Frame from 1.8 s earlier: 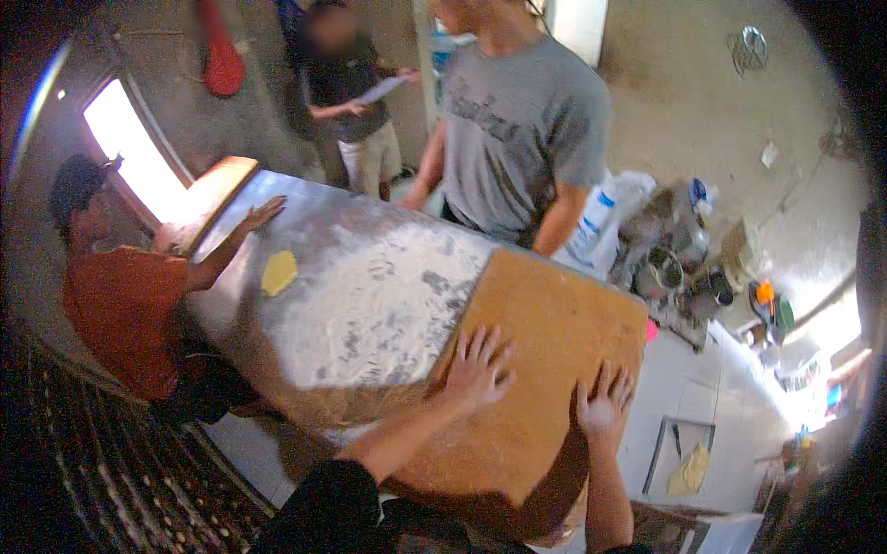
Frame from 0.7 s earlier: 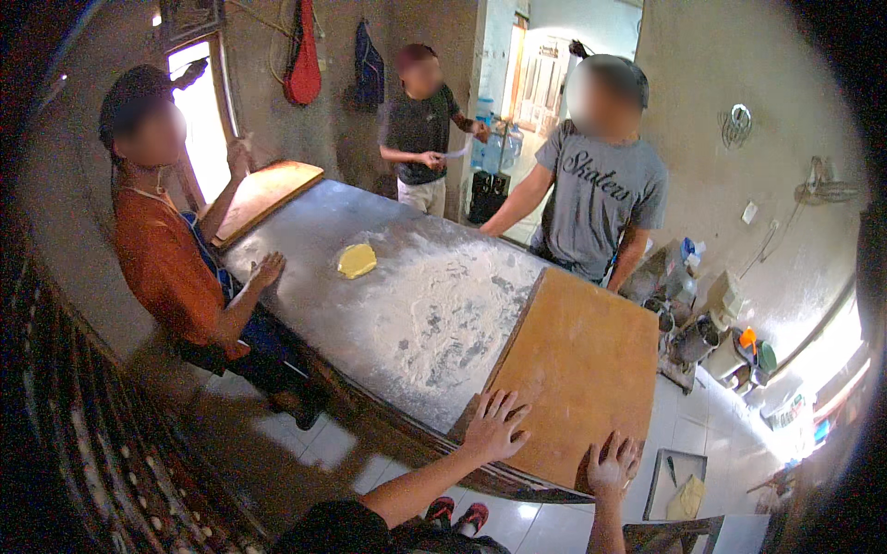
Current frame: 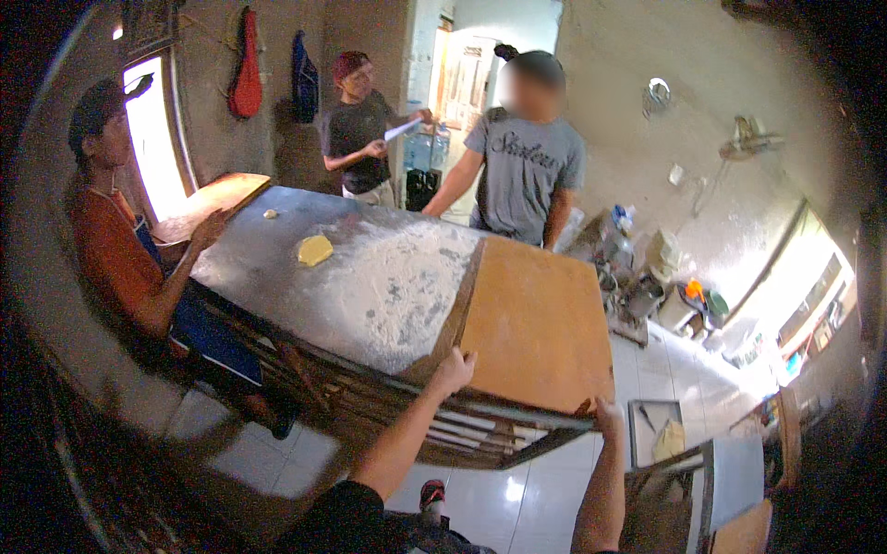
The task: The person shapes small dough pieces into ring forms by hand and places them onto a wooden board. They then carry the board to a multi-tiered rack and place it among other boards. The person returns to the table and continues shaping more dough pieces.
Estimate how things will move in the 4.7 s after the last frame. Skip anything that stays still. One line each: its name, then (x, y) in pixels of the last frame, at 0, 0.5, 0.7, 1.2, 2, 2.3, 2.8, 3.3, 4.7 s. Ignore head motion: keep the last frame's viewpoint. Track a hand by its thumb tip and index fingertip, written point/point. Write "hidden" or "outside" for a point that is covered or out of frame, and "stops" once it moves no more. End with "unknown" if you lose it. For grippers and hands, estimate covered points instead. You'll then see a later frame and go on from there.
plain brown wooden board: (535, 323) (564, 291) (600, 292) (581, 541) (411, 478) (415, 448) hidden hidden hidden
left hand: (477, 354)/(457, 350) (511, 293)/(512, 301) (507, 326)/(508, 327) (470, 527)/(471, 522) (323, 449)/(321, 448) (353, 415)/(350, 416) (369, 400)/(364, 399) (378, 430)/(372, 424) (418, 484)/(411, 482)
right hand: (599, 393)/(595, 405) (655, 348)/(648, 343) (660, 405)/(665, 388) outside (456, 532)/(450, 538) (494, 456)/(494, 466) (492, 423)/(494, 430) (585, 482)/(582, 483) (576, 287)/(577, 275)

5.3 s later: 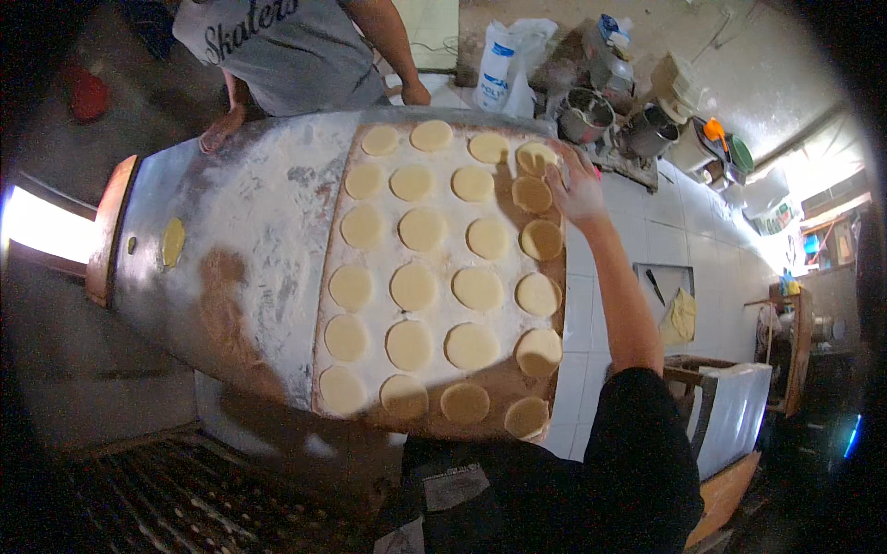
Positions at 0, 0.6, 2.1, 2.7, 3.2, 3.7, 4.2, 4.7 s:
floured board of flat dough discs: (441, 270) (441, 270) (490, 378) (477, 374) (473, 382) (337, 486) outside outside
left hand: (374, 470)/(372, 467) (353, 461)/(353, 457) (352, 459)/(380, 449) (358, 468)/(387, 443) (381, 438)/(412, 432) (398, 547)/(408, 528) outside (357, 540)/(360, 538)
right hand: (547, 174)/(551, 152) (518, 357)/(534, 328) (612, 409)/(614, 397) (504, 474)/(500, 435) (625, 366)/(586, 369) (533, 360)/(497, 386) (272, 409)/(293, 423) (195, 459)/(223, 475)

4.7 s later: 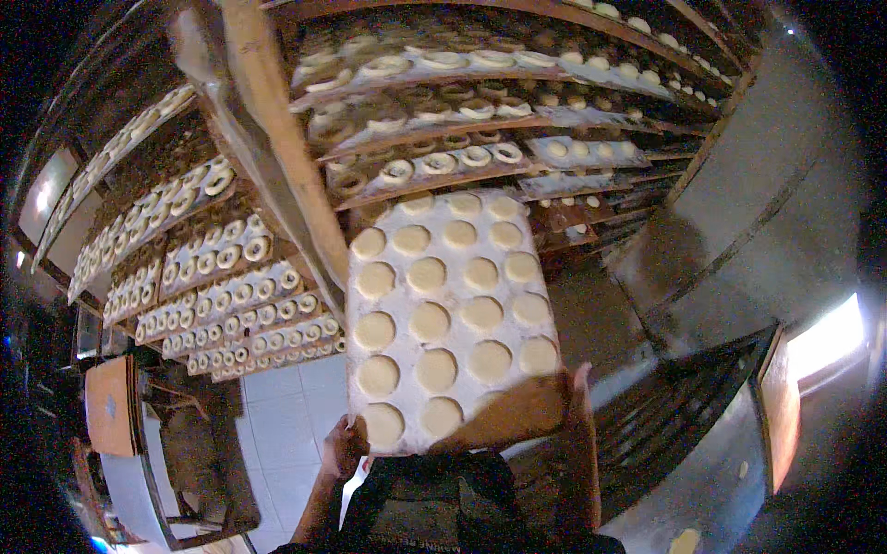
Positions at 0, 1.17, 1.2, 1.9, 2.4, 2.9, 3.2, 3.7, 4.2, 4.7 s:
floured board of flat dough discs: (450, 319) (431, 219) (432, 219) (439, 202) (439, 202) hidden hidden hidden hidden hidden
floured board of dough balls: hidden hidden hidden (438, 279) (442, 262) (474, 417) (424, 535) (446, 507) (456, 520) (499, 546)
small round dough piece: hidden hidden hidden hidden hidden hidden (529, 450) (535, 411) (487, 427) (532, 460)
small round dough piece: hidden hidden hidden hidden hidden hidden (474, 427) (484, 404) (436, 439) (483, 476)
small round dough piece: hidden hidden hidden hidden hidden (546, 331) (512, 495) (527, 458) (495, 466) (543, 495)
small round dough piece: hidden hidden hidden hidden hidden hidden (460, 474) (477, 452) (449, 480) (499, 513)
left hand: (361, 430)/(362, 421) (373, 288)/(365, 267) (372, 285)/(364, 265) (363, 276)/(364, 279) (370, 338)/(376, 340) (400, 301)/(412, 313) (429, 375)/(431, 389) (437, 384)/(436, 396) (438, 430)/(446, 430) (471, 455)/(485, 453)
right hand: (596, 381)/(554, 379) (547, 237)/(531, 233) (544, 233)/(530, 230) (496, 250)/(489, 253) (445, 277)/(445, 275) (460, 553)/(470, 548) outside outside outside outside

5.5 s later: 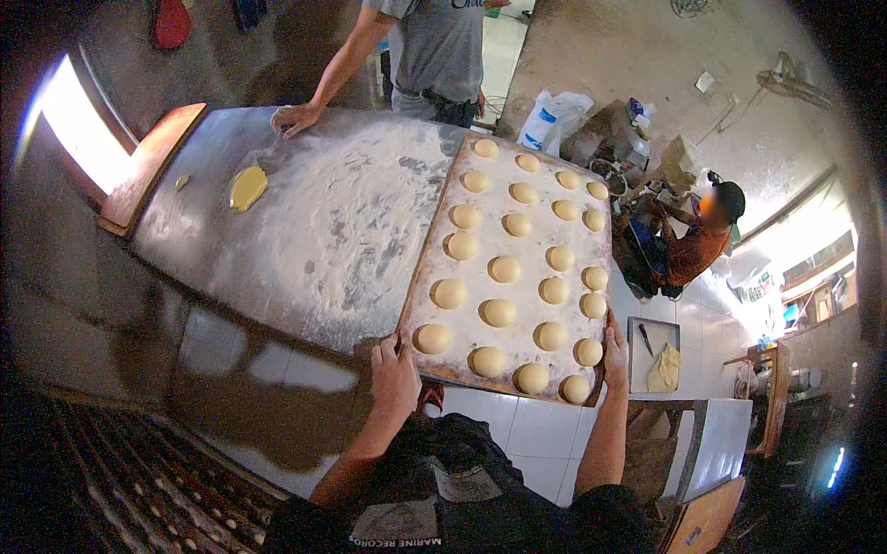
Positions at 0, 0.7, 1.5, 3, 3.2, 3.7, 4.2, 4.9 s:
small round dough piece: (432, 338) (427, 343) hidden (416, 354) stops
small round dough piece: (448, 294) (448, 294) (448, 294) (446, 307) (380, 277) (334, 258) (300, 244) hidden
small round dough piece: (498, 312) (498, 312) (498, 312) (476, 318) (431, 288) (378, 248) (341, 220) (391, 283)
left hand: (410, 356)/(404, 331) (431, 349)/(419, 324) (335, 240)/(339, 213) (441, 330)/(439, 304) (384, 284)/(378, 264) (314, 216)/(313, 198) (301, 239)/(297, 230) (307, 232)/(303, 221)
right hand: (609, 326)/(607, 313) (476, 376)/(491, 362) (323, 277)/(339, 250) (477, 327)/(489, 313) (425, 292)/(438, 276) (341, 210)/(344, 185) (347, 220)/(361, 207) (401, 281)/(412, 263)

